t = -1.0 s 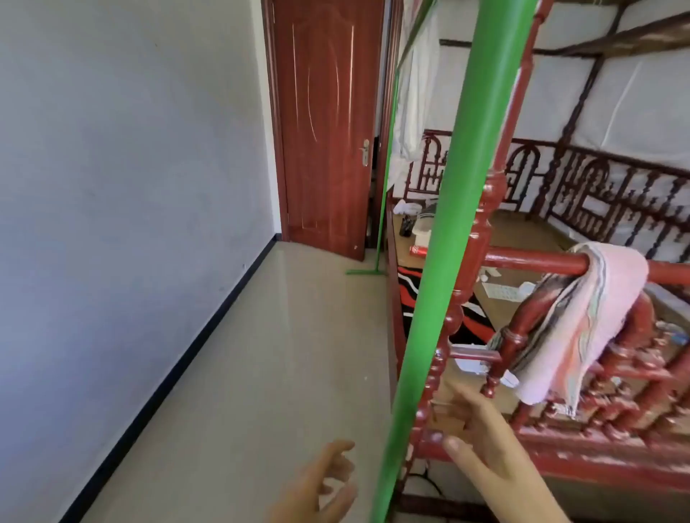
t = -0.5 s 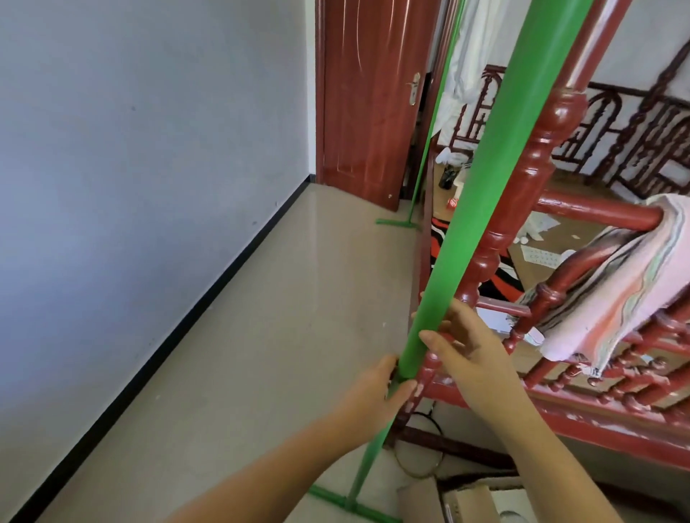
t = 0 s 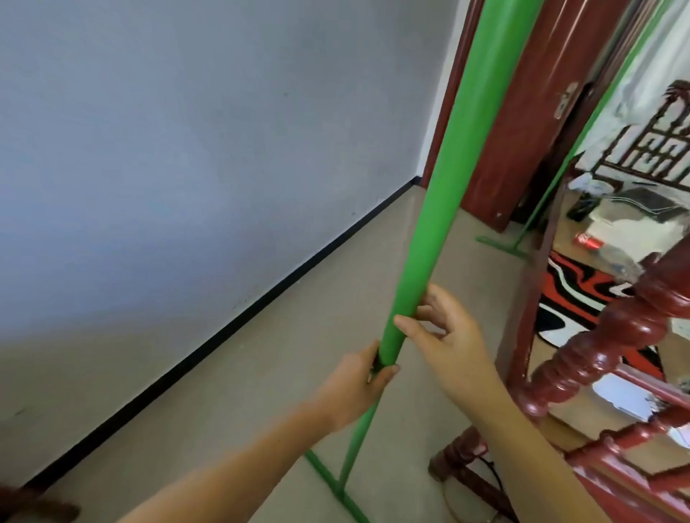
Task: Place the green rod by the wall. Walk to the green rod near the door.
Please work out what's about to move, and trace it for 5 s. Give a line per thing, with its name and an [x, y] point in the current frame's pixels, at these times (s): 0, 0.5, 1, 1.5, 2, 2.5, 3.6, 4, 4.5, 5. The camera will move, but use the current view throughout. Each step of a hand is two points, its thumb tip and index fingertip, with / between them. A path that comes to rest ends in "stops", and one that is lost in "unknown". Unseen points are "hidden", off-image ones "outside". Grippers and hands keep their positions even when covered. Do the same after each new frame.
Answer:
green rod with T-shaped base: [418, 270] [245, 221] [86, 237] outside [2, 255] [191, 366] stops
left hand: [400, 365]/[387, 364] [195, 287]/[193, 286] [47, 280]/[46, 279] outside outside outside [305, 267]/[311, 248] [367, 199]/[375, 186] [454, 181]/[461, 171] [493, 159]/[501, 149]
right hand: [393, 319]/[393, 291] [151, 234]/[151, 214] outside outside outside outside [402, 292]/[417, 286] [440, 216]/[451, 223] [535, 197]/[538, 198] [564, 177]/[566, 169]

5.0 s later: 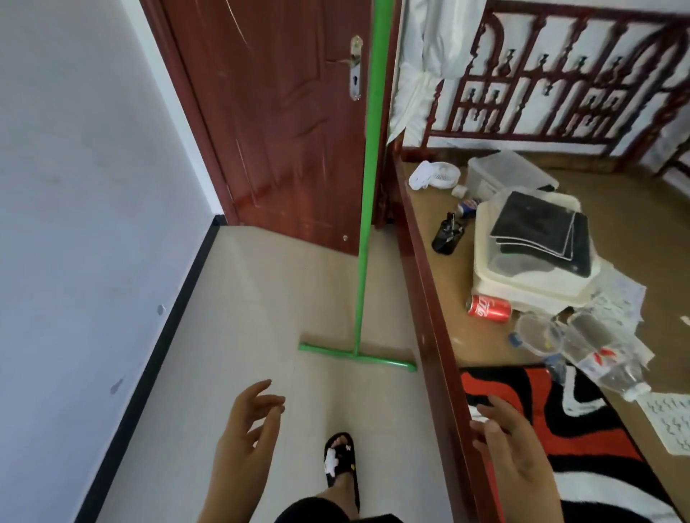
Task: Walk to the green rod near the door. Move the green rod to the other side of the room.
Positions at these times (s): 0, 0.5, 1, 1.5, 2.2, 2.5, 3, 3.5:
green rod with T-shaped base: [370, 178] [370, 178] [370, 90] [267, 89] [142, 108] [120, 109] [70, 111] [42, 108]
left hand: [274, 412]/[277, 388] [314, 237]/[311, 218] [381, 161]/[380, 153] [295, 154]/[291, 158] [179, 146]/[176, 149] [154, 136]/[152, 142] [106, 139]/[101, 146] [96, 141]/[86, 147]
right hand: [483, 419]/[481, 398] [450, 227]/[447, 211] [375, 125]/[363, 106] [283, 115]/[275, 107] [160, 108]/[148, 95] [137, 101]/[122, 101] [88, 95]/[70, 96] [78, 95]/[62, 101]

